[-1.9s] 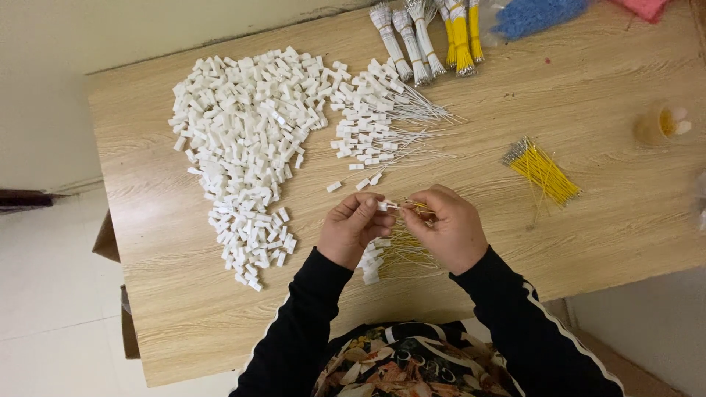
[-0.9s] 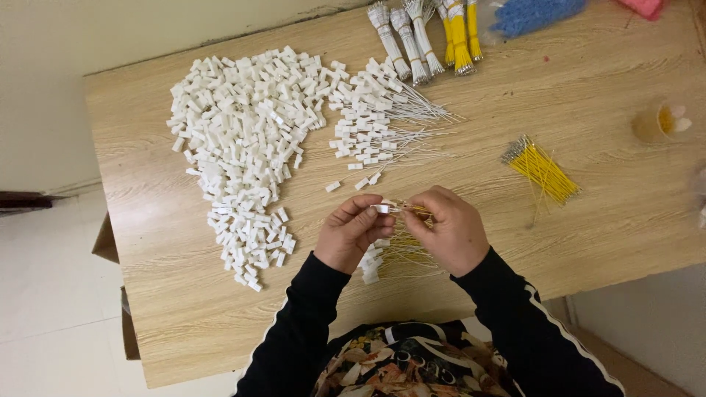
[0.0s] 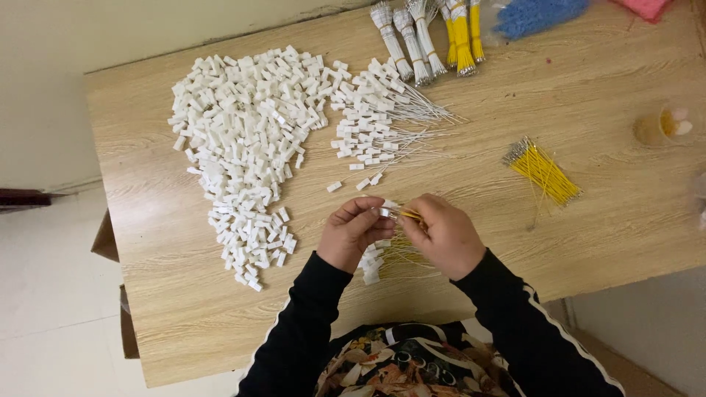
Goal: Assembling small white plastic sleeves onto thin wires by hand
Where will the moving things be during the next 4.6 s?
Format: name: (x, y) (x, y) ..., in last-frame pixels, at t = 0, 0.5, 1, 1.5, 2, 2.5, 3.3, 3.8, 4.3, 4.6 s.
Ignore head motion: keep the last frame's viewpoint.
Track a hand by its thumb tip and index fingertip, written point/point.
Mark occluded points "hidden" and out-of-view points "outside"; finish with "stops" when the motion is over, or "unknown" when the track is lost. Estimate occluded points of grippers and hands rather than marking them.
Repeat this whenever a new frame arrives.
white plastic sleeve with wire: (334, 186) (334, 186) (335, 186) (318, 178) (390, 204) (386, 207) (386, 213) (387, 218) hidden hidden
small bunch of yellow wires: (411, 215) (405, 215) (439, 182) (417, 198) (409, 207) (412, 210) (410, 210) (404, 216) (418, 202) (419, 203)
left hand: (377, 213)/(382, 203) (385, 222)/(390, 217) (337, 196)/(332, 179) (326, 180)/(323, 167) (385, 207)/(388, 204) (384, 208)/(386, 202) (376, 204)/(384, 209) (377, 207)/(384, 215) (367, 197)/(361, 176) (361, 179)/(358, 168)
right hand: (401, 219)/(405, 213) (399, 219)/(401, 217) (435, 187)/(434, 180) (415, 200)/(408, 200) (406, 206)/(402, 211) (402, 212)/(400, 209) (400, 215)/(402, 209) (398, 218)/(399, 214) (417, 210)/(413, 198) (413, 203)/(410, 204)

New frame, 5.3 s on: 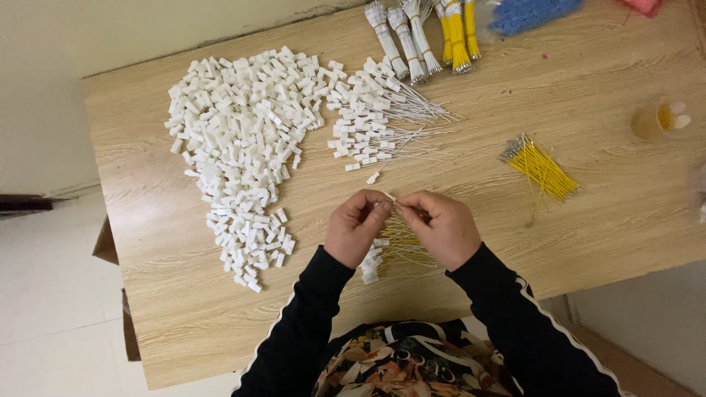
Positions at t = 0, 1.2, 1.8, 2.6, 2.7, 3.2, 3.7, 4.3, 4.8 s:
white plastic sleeve with wire: (352, 167) (352, 167) (352, 167) (352, 167) (352, 167) (355, 167) (366, 196) (379, 202) (383, 206)
small bunch of yellow wires: (407, 206) (410, 205) (406, 207) (403, 206) (401, 205) (416, 191) (400, 201) stops
left hand: (390, 205)/(391, 202) (372, 195)/(379, 198) (373, 195)/(377, 202) (382, 201)/(383, 208) (378, 197)/(376, 198) (355, 173)/(352, 165) (372, 201)/(368, 189) (371, 202)/(378, 193) (375, 204)/(383, 197)
right hand: (402, 210)/(399, 203) (400, 204)/(400, 202) (397, 209)/(395, 209) (398, 210)/(398, 211) (395, 215)/(396, 213) (411, 197)/(410, 185) (396, 199)/(389, 195) (402, 207)/(402, 203) (402, 204)/(396, 198)

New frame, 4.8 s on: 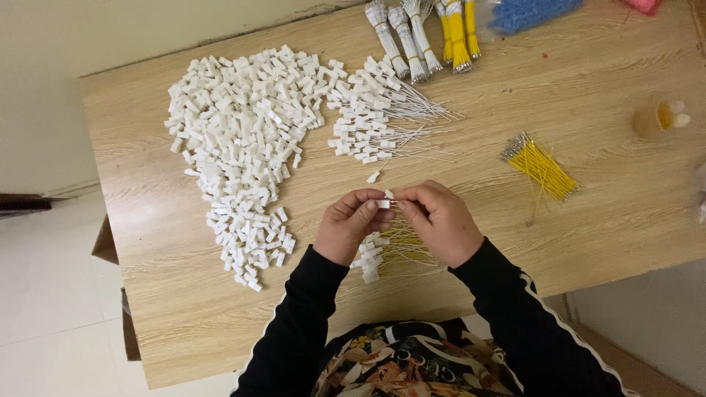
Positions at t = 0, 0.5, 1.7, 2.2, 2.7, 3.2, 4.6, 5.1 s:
white plastic sleeve with wire: (373, 176) (373, 176) (355, 168) (354, 169) (351, 165) (365, 177) (395, 191) (389, 193)
small bunch of yellow wires: hidden hidden (534, 159) (555, 147) (453, 178) (428, 176) (416, 182) (421, 186)
left hand: (375, 203)/(382, 195) (377, 205)/(383, 199) (362, 172)/(356, 165) (363, 173)/(357, 168) (351, 162)/(353, 159) (362, 180)/(366, 172) (394, 188)/(398, 188) (387, 193)/(391, 194)
right hand: (401, 202)/(395, 196) (396, 204)/(396, 202) (530, 169)/(539, 168) (561, 158)/(564, 145) (463, 185)/(456, 182) (429, 180)/(420, 176) (404, 189)/(405, 190) (404, 197)/(404, 189)

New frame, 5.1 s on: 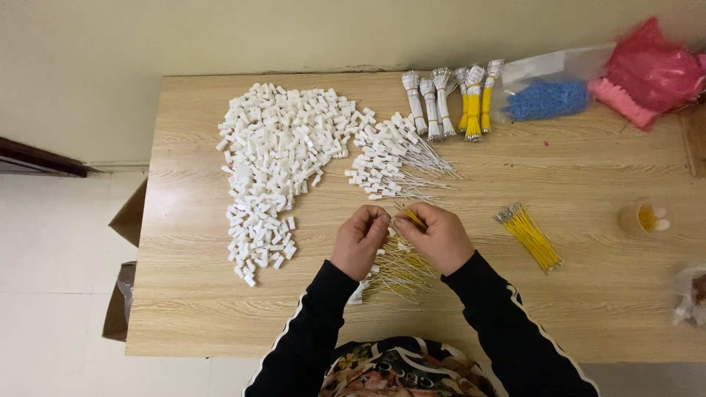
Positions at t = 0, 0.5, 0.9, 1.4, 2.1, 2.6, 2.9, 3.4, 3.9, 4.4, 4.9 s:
white plastic sleeve with wire: hidden hidden hidden hidden hidden (375, 197) (375, 198) (378, 213) (379, 220) stops
small bunch of yellow wires: (415, 218) (405, 217) (405, 214) (403, 210) (390, 220) (404, 224) (410, 203) (399, 216) (404, 220) stops
left hand: (385, 218)/(389, 220) (369, 214)/(372, 208) (365, 210)/(371, 204) (372, 212)/(377, 207) (375, 223)/(376, 220) (374, 204)/(373, 194) (374, 204)/(373, 192) (379, 220)/(379, 209) stops
right hand: (399, 224)/(400, 217) (395, 221)/(394, 215) (393, 217)/(394, 218) (395, 214)/(393, 215) (388, 226)/(392, 225) (401, 228)/(400, 229) (411, 209)/(409, 201) (394, 217)/(394, 215) (388, 224)/(389, 215) (397, 218)/(398, 212) (391, 222)/(394, 219)

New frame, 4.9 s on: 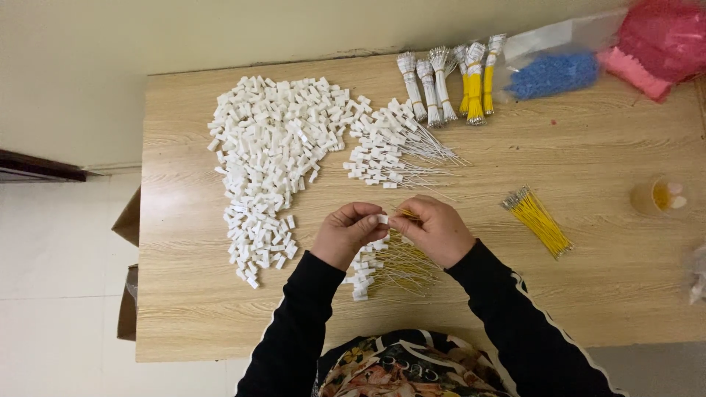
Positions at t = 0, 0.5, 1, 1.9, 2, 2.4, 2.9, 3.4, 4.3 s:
white plastic sleeve with wire: (389, 185) (389, 185) (389, 185) (390, 207) (388, 207) (389, 213) (380, 206) (380, 208) (389, 214)
small bunch of yellow wires: (408, 214) (399, 210) (445, 177) (412, 202) (411, 202) stops
left hand: (377, 219)/(379, 210) (379, 215)/(381, 210) (384, 205)/(379, 194) (389, 206)/(391, 202) (385, 207)/(387, 204) (388, 212)/(389, 211) (376, 209)/(379, 198) (376, 210)/(379, 198) (385, 218)/(387, 206)
right hand: (392, 220)/(395, 217) (394, 216)/(397, 218) (443, 186)/(437, 180) (404, 205)/(403, 203) (401, 206)/(400, 204) (397, 216)/(398, 209) (404, 213)/(403, 211) stops

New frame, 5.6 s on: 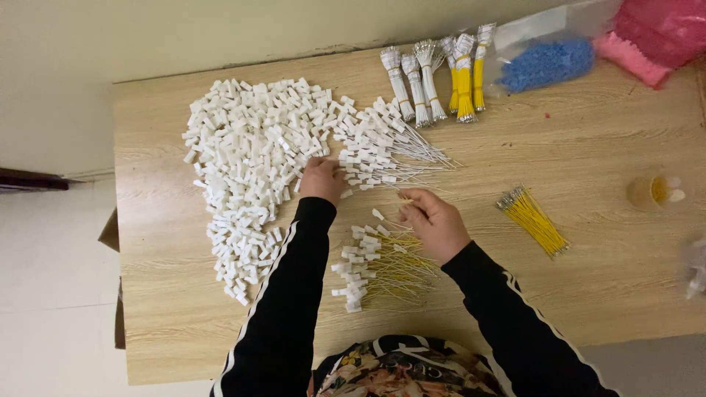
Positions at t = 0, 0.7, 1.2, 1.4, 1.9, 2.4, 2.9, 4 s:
white plastic sleeve with wire: (340, 169) (356, 215) (370, 227) (368, 225) (366, 225) (367, 223) (369, 224) (376, 233)
small bunch of yellow wires: (408, 201) (402, 223) (397, 230) (399, 232) (392, 223) (395, 228) (398, 226) (391, 230)
left hand: (343, 173)/(336, 166) (356, 216)/(357, 204) (358, 221)/(366, 218) (357, 219)/(364, 214) (355, 219)/(361, 214) (357, 217)/(362, 214) (358, 218)/(363, 214) (363, 213)/(362, 207)
right hand: (408, 210)/(404, 192) (389, 228)/(390, 221) (387, 233)/(388, 231) (390, 235)/(392, 231) (390, 230)/(389, 226) (385, 231)/(389, 231) (388, 229)/(392, 230) (390, 237)/(390, 236)

